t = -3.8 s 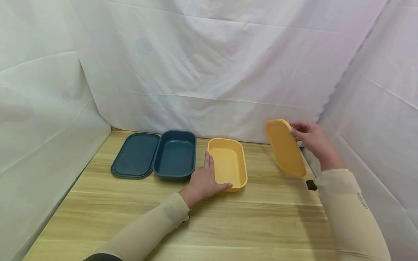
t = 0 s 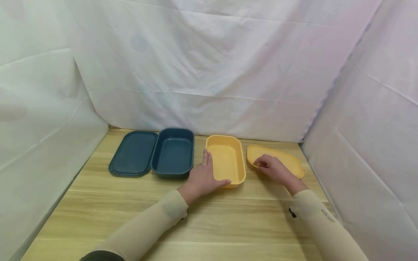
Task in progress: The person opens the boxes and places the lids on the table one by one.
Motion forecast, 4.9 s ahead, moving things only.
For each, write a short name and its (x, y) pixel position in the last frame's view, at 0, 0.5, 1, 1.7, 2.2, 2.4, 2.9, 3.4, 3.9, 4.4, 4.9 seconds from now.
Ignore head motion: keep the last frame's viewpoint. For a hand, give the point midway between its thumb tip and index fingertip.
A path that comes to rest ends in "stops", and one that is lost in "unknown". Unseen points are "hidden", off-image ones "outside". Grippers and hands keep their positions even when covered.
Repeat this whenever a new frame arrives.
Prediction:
right hand: (258, 168) (255, 171) (254, 172) (259, 170) (277, 165) (291, 162) (303, 162) stops

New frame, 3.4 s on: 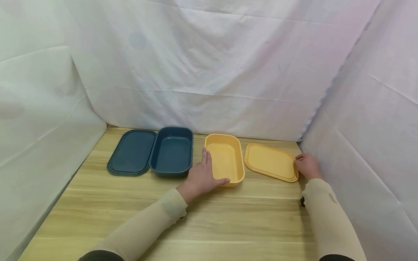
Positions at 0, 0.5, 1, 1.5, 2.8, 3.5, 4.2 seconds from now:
right hand: (300, 162) (300, 162) (299, 161) (298, 160) (298, 165) (295, 172) (289, 178)

